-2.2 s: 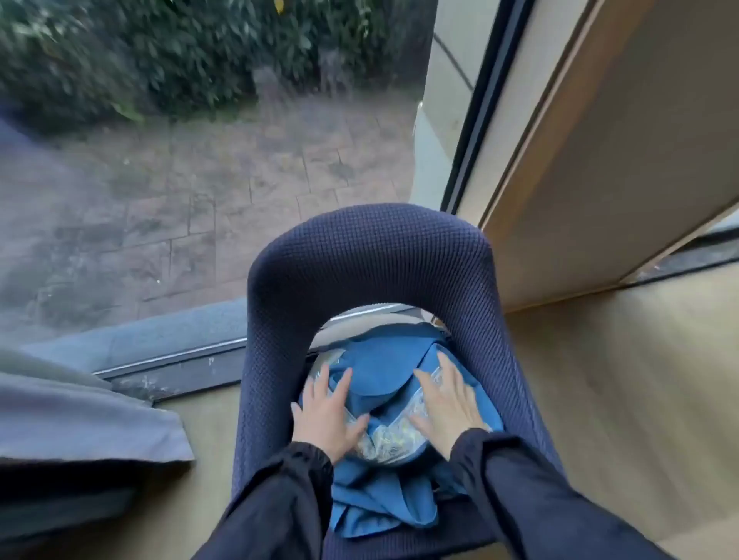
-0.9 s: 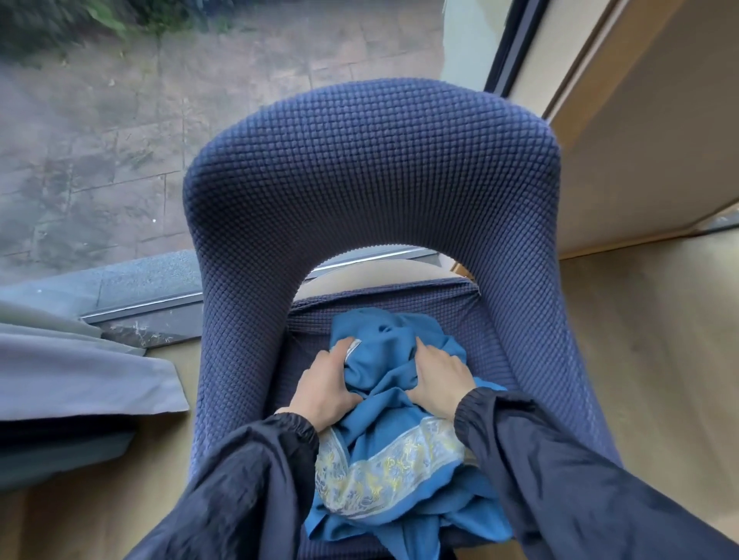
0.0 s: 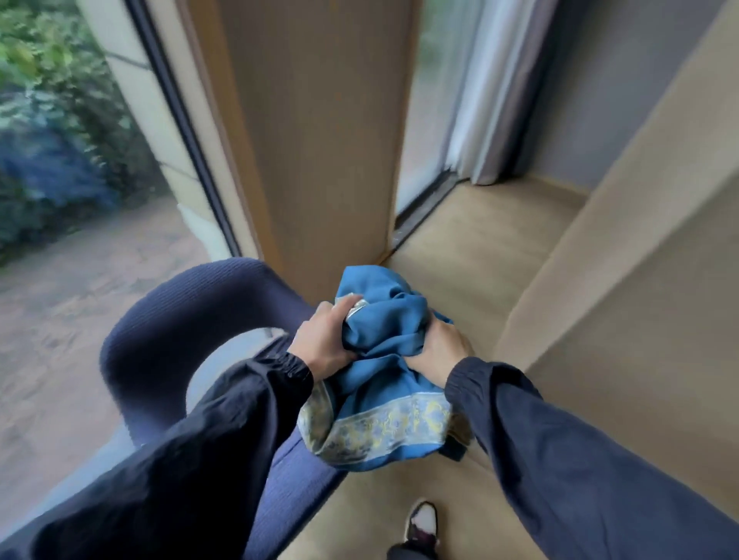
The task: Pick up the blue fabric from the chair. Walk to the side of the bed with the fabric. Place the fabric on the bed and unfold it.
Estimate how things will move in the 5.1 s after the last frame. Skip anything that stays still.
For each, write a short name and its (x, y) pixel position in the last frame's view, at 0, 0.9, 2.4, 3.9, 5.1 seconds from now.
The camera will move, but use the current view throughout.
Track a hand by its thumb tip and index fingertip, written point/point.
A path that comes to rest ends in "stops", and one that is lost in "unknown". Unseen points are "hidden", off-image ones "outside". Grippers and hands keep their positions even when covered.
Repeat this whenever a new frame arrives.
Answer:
blue bed runner with gold stripe: (381, 372) outside hidden outside outside
left hand: (367, 351)/(361, 294) outside unknown

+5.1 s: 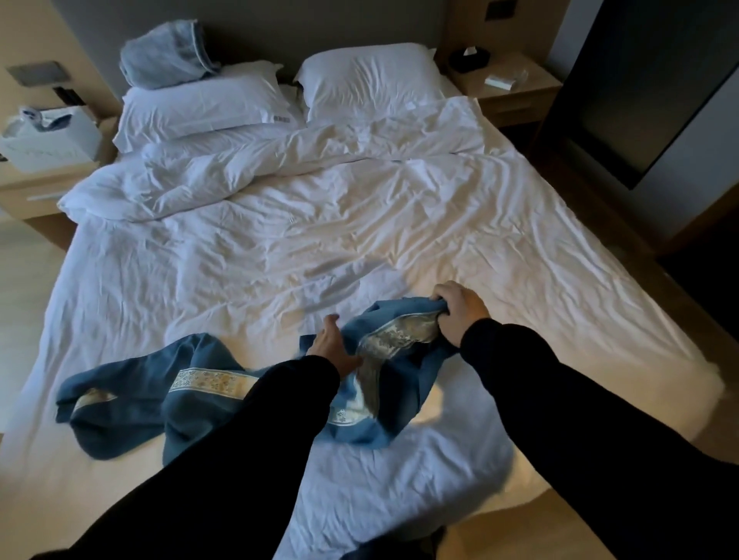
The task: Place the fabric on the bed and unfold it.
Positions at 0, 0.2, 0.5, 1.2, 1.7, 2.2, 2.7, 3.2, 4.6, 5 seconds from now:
blue bed runner with gold stripe: (248, 387) (257, 377) (305, 359) (370, 348) (401, 347) (563, 328) (612, 318) (629, 286) (549, 256) (547, 256)
left hand: (364, 356)/(337, 319) (399, 360)/(379, 293) (442, 342)/(443, 337) (463, 316)/(477, 308) (505, 316)/(513, 311) (578, 234)/(577, 250) (654, 245)/(649, 249) (647, 230)/(634, 218) (506, 217)/(501, 216) (536, 225)/(530, 218)
right hand: (448, 314)/(436, 307) (478, 314)/(459, 309) (513, 306)/(489, 291) (494, 273)/(485, 267) (509, 283)/(508, 286) (619, 249)/(606, 231) (659, 255)/(651, 237) (679, 225)/(665, 219) (573, 218)/(575, 219) (570, 224)/(578, 208)

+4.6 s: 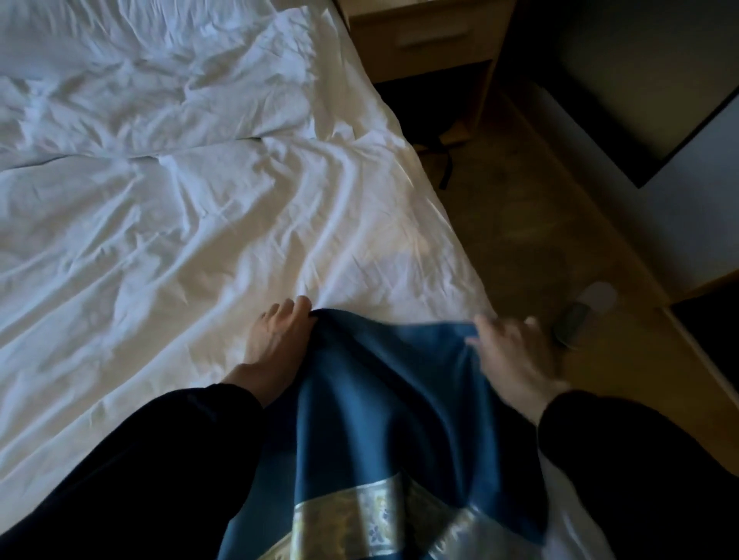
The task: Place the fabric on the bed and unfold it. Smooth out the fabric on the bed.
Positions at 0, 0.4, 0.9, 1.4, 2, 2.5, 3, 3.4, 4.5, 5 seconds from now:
blue bed runner with gold stripe: (387, 456) (369, 477) outside outside outside outside outside outside (445, 529) (455, 495)
left hand: (309, 321)/(298, 317) (350, 373)/(348, 340) outside/(402, 517) outside outside outside outside outside (436, 365)/(410, 364) (460, 301)/(429, 316)
right hand: (470, 331)/(477, 332) (459, 352)/(484, 305) outside/(486, 506) outside/(726, 529) outside outside outside outside (534, 436)/(549, 426) (541, 380)/(548, 396)

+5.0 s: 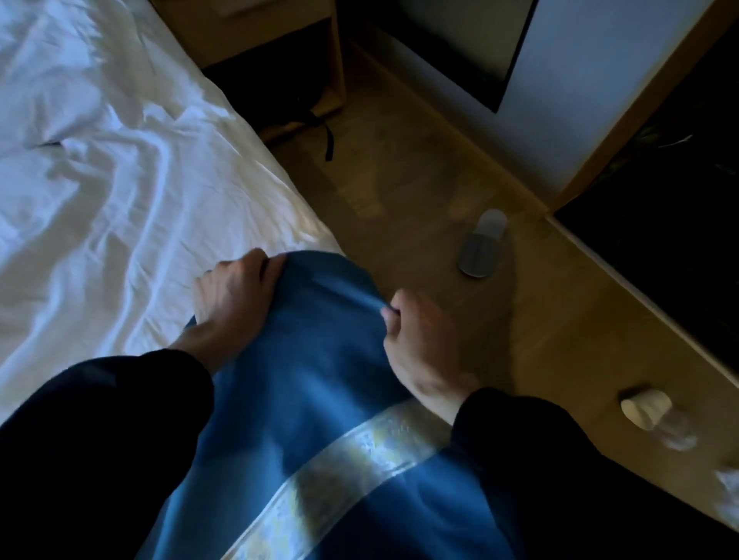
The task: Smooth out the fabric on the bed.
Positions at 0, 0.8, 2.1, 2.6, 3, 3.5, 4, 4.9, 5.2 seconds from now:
blue bed runner with gold stripe: (318, 445) outside outside outside outside outside outside outside outside
left hand: (281, 251)/(260, 277) (169, 518)/(163, 455) outside outside outside outside outside outside outside
right hand: (386, 306)/(392, 318) outside/(362, 529) outside outside outside outside outside outside outside

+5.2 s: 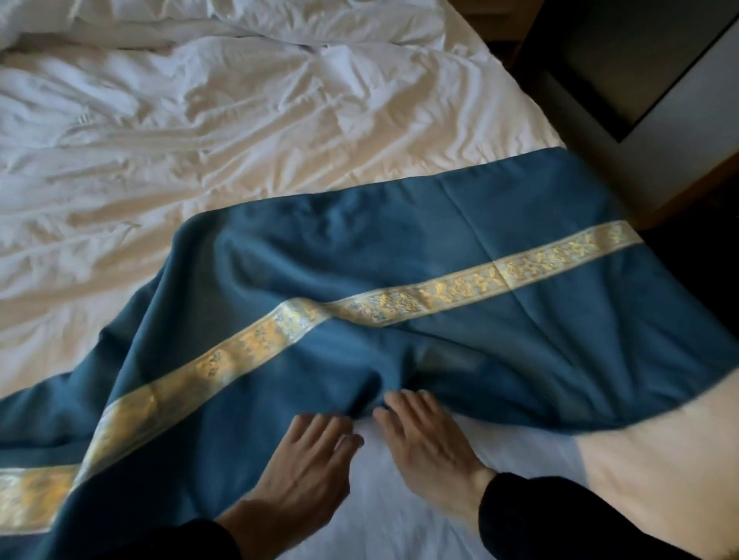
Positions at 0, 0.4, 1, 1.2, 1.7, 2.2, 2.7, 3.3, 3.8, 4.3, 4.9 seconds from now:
blue bed runner with gold stripe: (329, 323) (353, 333) (337, 370) (334, 374) (242, 414) (110, 419) outside outside outside outside outside
left hand: (345, 474)/(357, 441) (306, 461)/(303, 417) (313, 545)/(303, 493) (287, 550)/(299, 509) (285, 550)/(269, 515) outside outside outside outside outside outside
right hand: (404, 436)/(388, 418) (443, 435)/(431, 435) (439, 519)/(396, 463) (418, 530)/(404, 522) (295, 552)/(308, 522) (47, 492)/(66, 467) outside outside outside outside outside

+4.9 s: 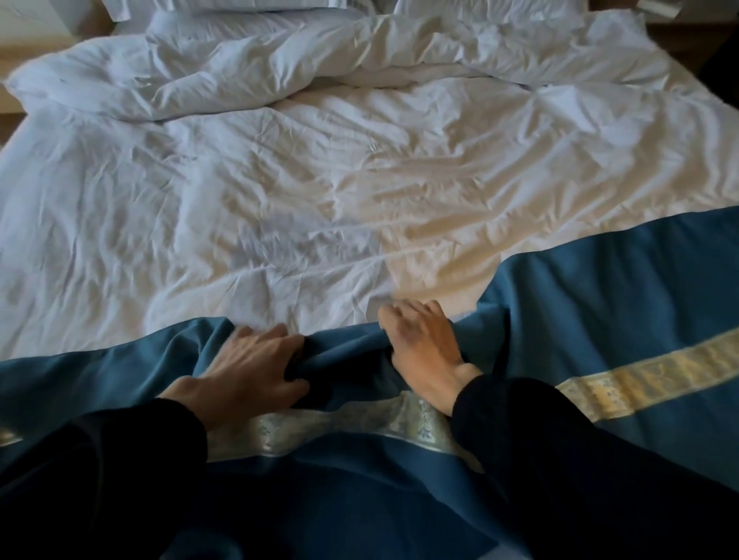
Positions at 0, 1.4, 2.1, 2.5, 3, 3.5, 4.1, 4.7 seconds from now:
blue bed runner with gold stripe: (375, 421) (264, 384) (200, 393) (219, 395) (247, 438) (288, 440) (143, 479) (101, 478)
left hand: (311, 376)/(295, 363) (134, 315)/(116, 319) (21, 315)/(15, 324) (35, 343)/(57, 329) (85, 497)/(75, 452) (23, 556)/(44, 514) outside outside
right hand: (412, 344)/(391, 331) (231, 294)/(239, 305) (175, 304)/(190, 299) (146, 361)/(177, 339) outside/(117, 512) outside outside (37, 546)/(52, 508)

